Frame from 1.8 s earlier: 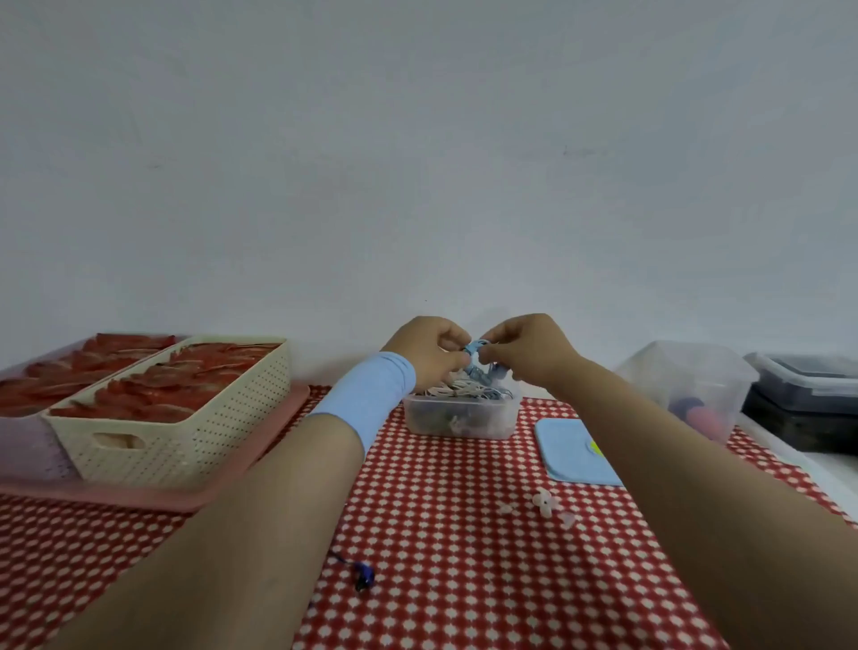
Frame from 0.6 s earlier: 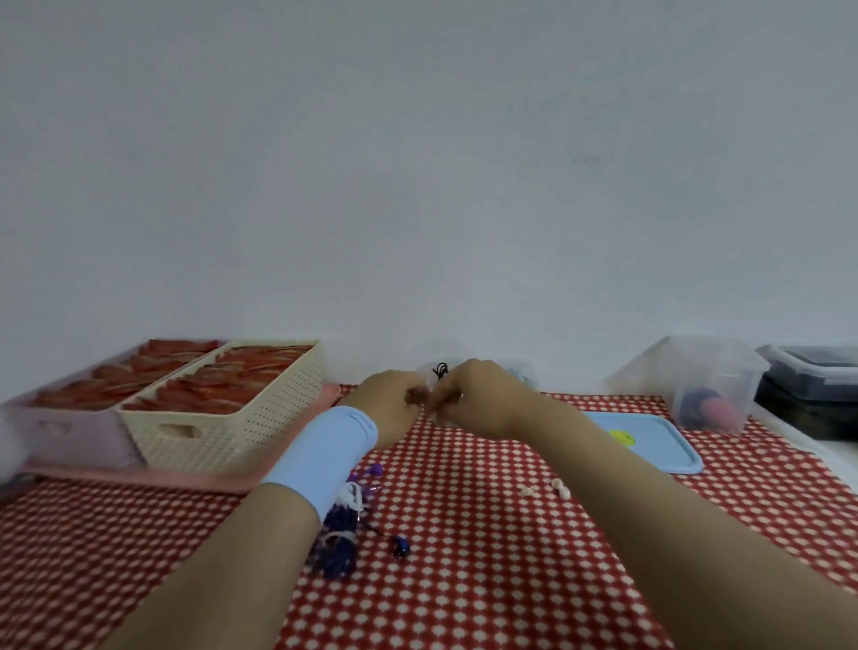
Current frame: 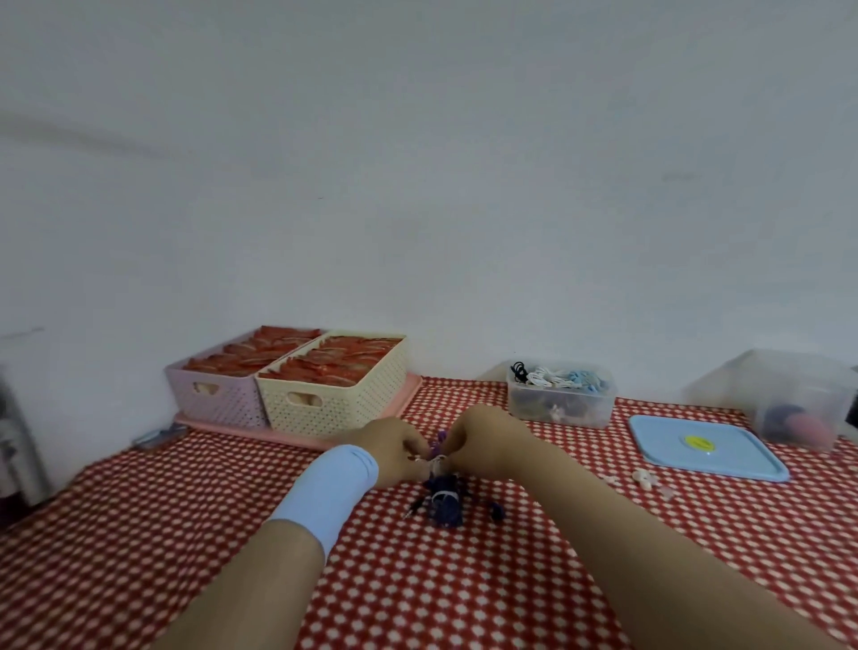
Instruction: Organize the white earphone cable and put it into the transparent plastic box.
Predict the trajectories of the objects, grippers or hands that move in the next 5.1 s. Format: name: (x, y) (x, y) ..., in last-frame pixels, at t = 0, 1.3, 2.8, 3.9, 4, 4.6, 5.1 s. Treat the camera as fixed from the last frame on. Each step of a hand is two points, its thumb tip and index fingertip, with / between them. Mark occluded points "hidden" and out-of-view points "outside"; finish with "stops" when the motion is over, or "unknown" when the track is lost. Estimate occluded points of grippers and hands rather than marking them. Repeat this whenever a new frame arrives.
white earphones: (437, 466) (580, 469) (592, 475) (606, 482) (610, 482) (601, 485) (605, 506)
left hand: (434, 468)/(434, 458) (572, 466)/(567, 459) (580, 444)/(590, 429) (601, 446)/(613, 442) (604, 444)/(615, 440) (591, 447)/(600, 445) (608, 469)/(614, 465)
right hand: (435, 467)/(440, 459) (619, 444)/(612, 435) (608, 447)/(595, 441) (616, 452)/(596, 443) (621, 451)/(596, 442) (612, 449)/(599, 437) (624, 477)/(600, 468)

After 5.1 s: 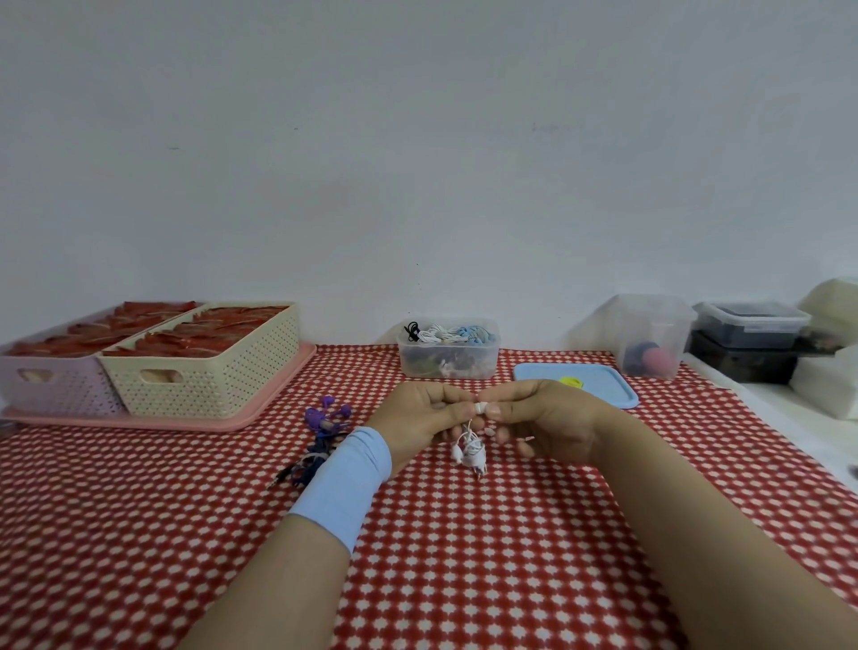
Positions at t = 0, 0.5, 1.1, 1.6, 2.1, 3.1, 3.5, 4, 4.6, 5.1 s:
white earphones: (472, 446) (466, 437) (466, 436) (478, 437) (463, 420) (445, 418) (434, 418) (440, 417) (452, 397) (470, 417)
left hand: (475, 411)/(480, 407) (466, 400)/(468, 392) (470, 404)/(470, 393) (475, 395)/(481, 387) (465, 389)/(473, 371) (442, 406)/(445, 377) (399, 391)/(418, 383) (414, 390)/(416, 388) (434, 369)/(436, 362) (452, 374)/(465, 367)
right hand: (485, 417)/(468, 411) (476, 396)/(470, 394) (474, 401)/(471, 396) (484, 392)/(464, 390) (481, 381)/(471, 389) (506, 409)/(505, 411) (492, 386)/(488, 390) (475, 392)/(470, 403) (478, 376)/(470, 375) (476, 374)/(462, 374)

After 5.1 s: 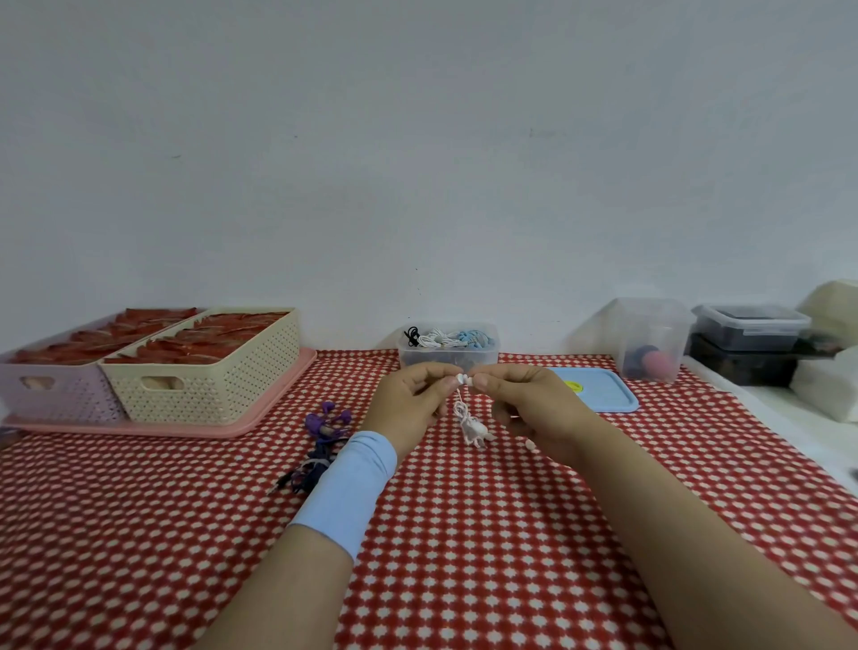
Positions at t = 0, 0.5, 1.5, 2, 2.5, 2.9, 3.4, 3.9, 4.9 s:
white earphones: (469, 422) (461, 427) (463, 429) (465, 438) (456, 436) (455, 436) (466, 440) (465, 444) (448, 405)
left hand: (452, 379)/(464, 372) (457, 381)/(467, 374) (460, 386)/(470, 383) (463, 394)/(472, 391) (461, 398)/(463, 391) (468, 405)/(468, 393) (464, 398)/(470, 389) (464, 403)/(470, 395) (441, 382)/(440, 369)
right hand: (475, 379)/(461, 379) (475, 381)/(462, 380) (479, 386)/(462, 385) (474, 395)/(464, 391) (471, 399)/(468, 392) (472, 392)/(465, 389) (476, 398)/(461, 393) (476, 405)/(460, 403) (455, 416)/(454, 420)

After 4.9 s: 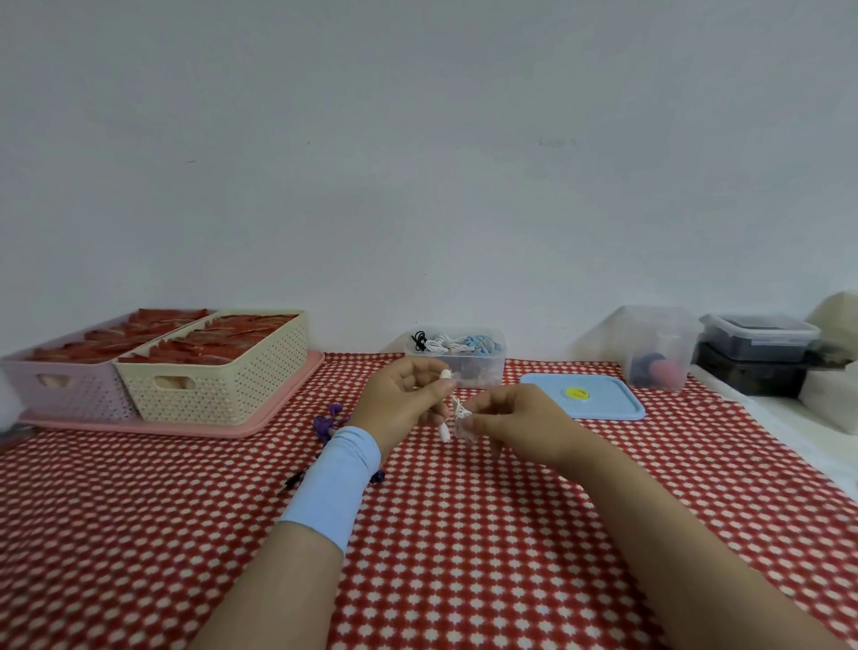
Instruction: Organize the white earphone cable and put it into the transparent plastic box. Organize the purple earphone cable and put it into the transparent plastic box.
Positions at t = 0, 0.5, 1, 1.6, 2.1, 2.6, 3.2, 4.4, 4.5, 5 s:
white earphones: (456, 410) (457, 389) (441, 324) (423, 343) stops
purple earphones: (327, 425) (327, 425) (327, 425) (327, 425) (327, 425) (324, 409) (432, 385) (464, 437) (461, 434) (472, 424)
left hand: (449, 386)/(448, 373) (438, 369)/(437, 352) (427, 320)/(422, 311) (400, 329)/(408, 332) (374, 346)/(381, 353) (311, 407)/(336, 390) (429, 365)/(439, 364) (472, 414)/(476, 416) (463, 401)/(473, 398) (470, 395)/(481, 385)
right hand: (462, 421)/(461, 425) (465, 392)/(460, 391) (450, 314)/(445, 308) (423, 333)/(414, 334) (393, 332)/(377, 338) (317, 427)/(334, 425) (436, 362)/(440, 375) (515, 398)/(513, 405) (508, 391)/(509, 401) (507, 392)/(500, 391)

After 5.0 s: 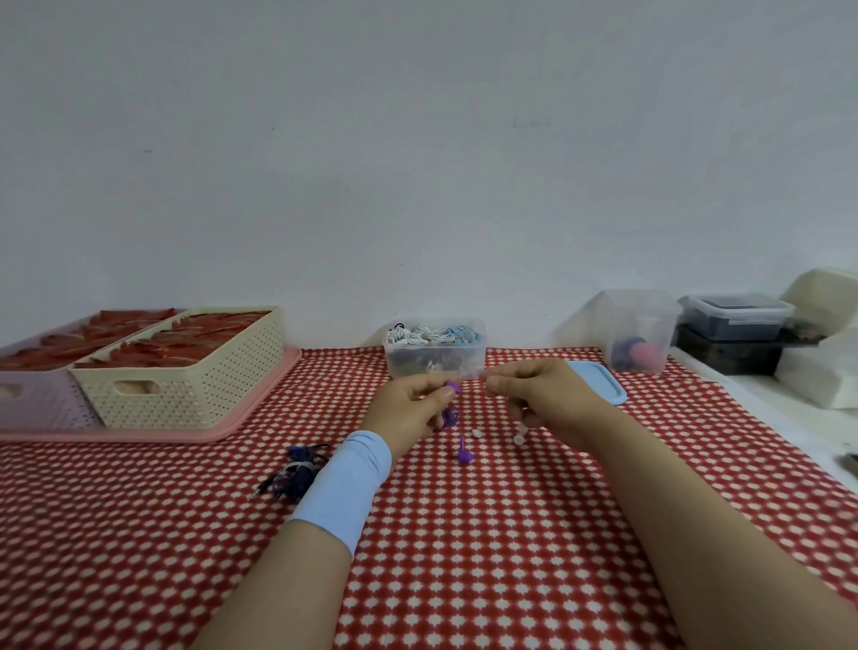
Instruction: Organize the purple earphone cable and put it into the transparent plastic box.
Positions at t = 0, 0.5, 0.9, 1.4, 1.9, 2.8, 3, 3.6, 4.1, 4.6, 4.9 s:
purple earphones: (452, 417) (466, 421) (467, 426) (468, 429) (473, 428) (465, 426) (471, 433) (470, 439) (460, 432) (446, 439) (442, 437)
left hand: (449, 387)/(460, 376) (454, 388)/(465, 374) (457, 385)/(467, 378) (461, 385)/(473, 385) (462, 387)/(475, 384) (462, 386)/(468, 382) (463, 392)/(465, 388) (465, 403)/(464, 394) (458, 389)/(462, 364) (454, 412)/(452, 389) (442, 408)/(439, 389)
right hand: (487, 382)/(480, 381) (473, 382)/(458, 382) (471, 382)/(453, 380) (470, 388)/(462, 390) (470, 388)/(457, 389) (471, 379)/(464, 376) (471, 394)/(461, 385) (472, 395)/(465, 387) (502, 382)/(495, 380) (512, 426)/(514, 435) (484, 404)/(484, 407)

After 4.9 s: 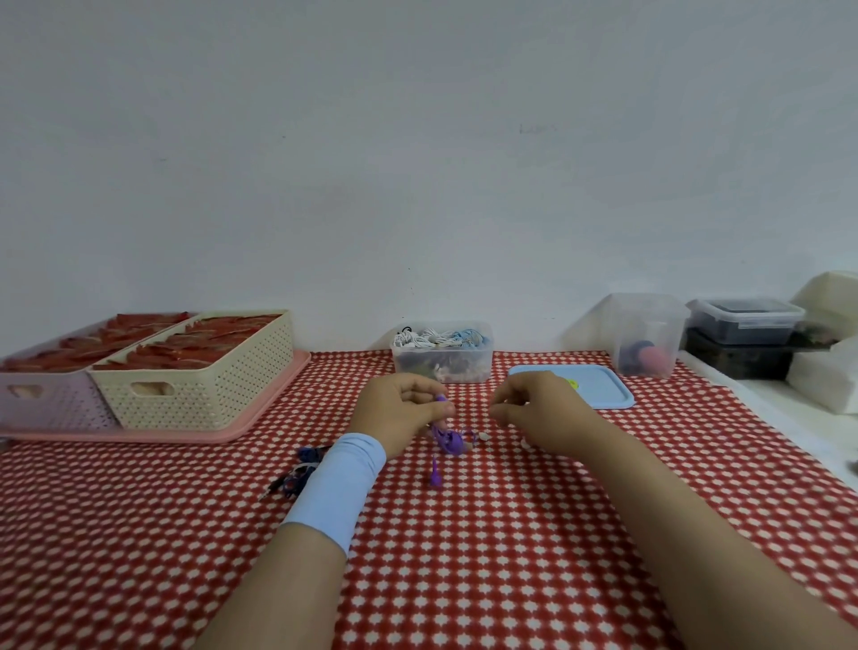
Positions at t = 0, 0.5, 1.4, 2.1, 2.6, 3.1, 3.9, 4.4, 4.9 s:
purple earphones: (449, 440) (431, 443) (445, 425) (460, 427) (468, 425) (474, 426) (481, 430) (483, 438) (486, 435)
left hand: (449, 411)/(446, 392) (431, 408)/(425, 377) (443, 379)/(449, 371) (455, 373)/(457, 378) (457, 384)/(469, 366) (458, 383)/(473, 379) (463, 386)/(480, 383) stops
right hand: (490, 407)/(490, 411) (464, 419)/(460, 419) (468, 389)/(461, 389) (469, 384)/(455, 390) (474, 376)/(461, 380) (477, 378)/(460, 379) (475, 375)/(462, 379) (474, 386)/(465, 390) (484, 382)/(471, 388)

